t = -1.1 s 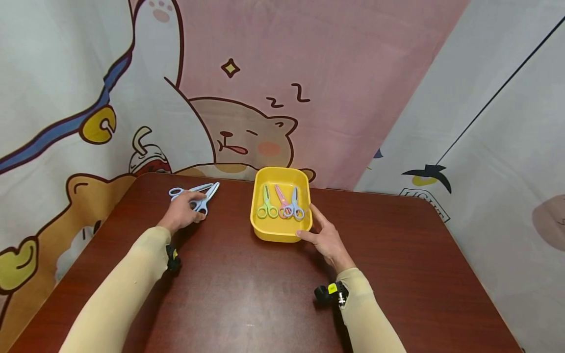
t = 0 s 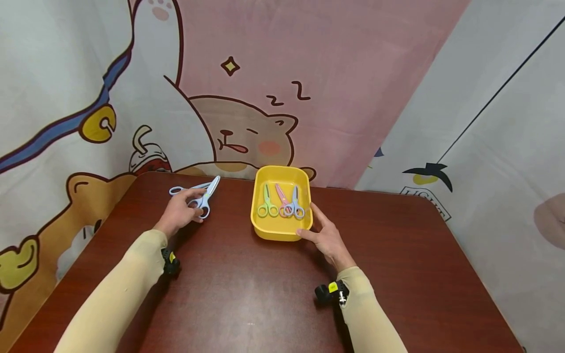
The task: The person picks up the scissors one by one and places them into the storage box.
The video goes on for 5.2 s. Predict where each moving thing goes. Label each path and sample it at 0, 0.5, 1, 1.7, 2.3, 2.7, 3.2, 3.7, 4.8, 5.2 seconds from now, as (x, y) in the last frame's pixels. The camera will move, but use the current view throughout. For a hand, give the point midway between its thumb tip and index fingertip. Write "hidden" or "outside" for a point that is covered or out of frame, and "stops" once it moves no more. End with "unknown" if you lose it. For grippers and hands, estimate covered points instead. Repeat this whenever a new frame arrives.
light blue scissors: (207, 197) (211, 196) (216, 194) (222, 191) (228, 190) (232, 188) (238, 187) (245, 186) (262, 180) (264, 180)
left hand: (210, 202) (214, 200) (219, 198) (227, 197) (232, 195) (235, 194) (242, 192) (250, 191) (266, 185) (269, 183)

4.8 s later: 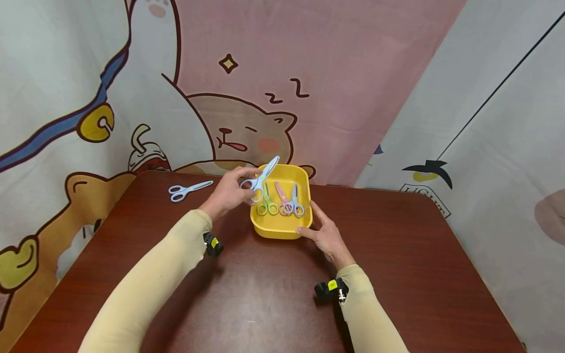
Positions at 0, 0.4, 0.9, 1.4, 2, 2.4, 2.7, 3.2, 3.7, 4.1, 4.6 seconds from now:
light blue scissors: (261, 178) (264, 178) (269, 181) (272, 182) (274, 185) (276, 188) (277, 190) (281, 193) (282, 196) stops
left hand: (265, 183) (268, 182) (273, 183) (275, 186) (278, 189) (280, 191) (281, 193) (286, 196) stops

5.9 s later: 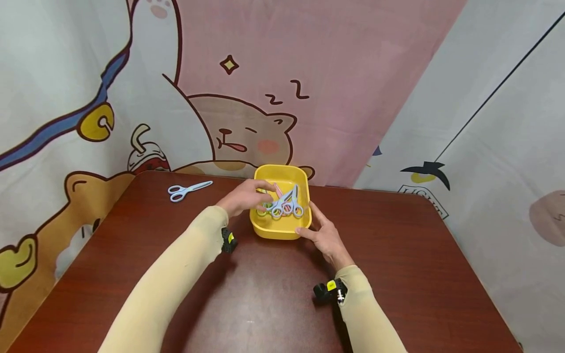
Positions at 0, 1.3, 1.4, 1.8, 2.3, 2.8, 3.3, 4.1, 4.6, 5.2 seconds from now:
left hand: (281, 196) (263, 193) (261, 193) (250, 192) (239, 192) (227, 191) (216, 190) (199, 190) (193, 189) (186, 191)

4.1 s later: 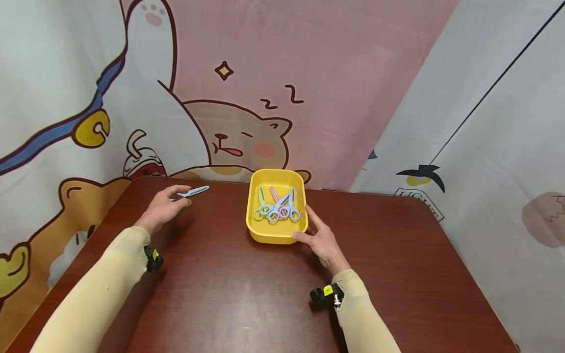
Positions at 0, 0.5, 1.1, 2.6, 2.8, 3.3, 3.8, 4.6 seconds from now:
light blue scissors: (186, 194) (186, 194) (186, 194) (188, 193) (189, 195) (193, 202) (196, 205) (198, 208)
left hand: (195, 195) (189, 193) (182, 195) (185, 200) (185, 201) (189, 206) (194, 213) (198, 216)

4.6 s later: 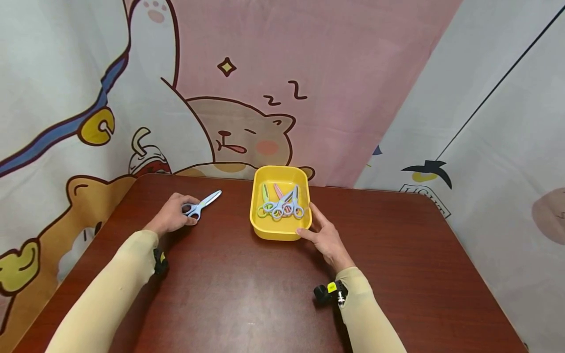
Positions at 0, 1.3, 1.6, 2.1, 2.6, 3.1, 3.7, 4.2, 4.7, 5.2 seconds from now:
light blue scissors: (201, 205) (204, 208) (206, 208) (209, 206) (212, 205) (218, 203) (222, 202) (227, 200) (232, 198) (237, 197)
left hand: (203, 213) (204, 217) (206, 216) (210, 215) (213, 214) (218, 211) (225, 209) (229, 207) (235, 206) (239, 203)

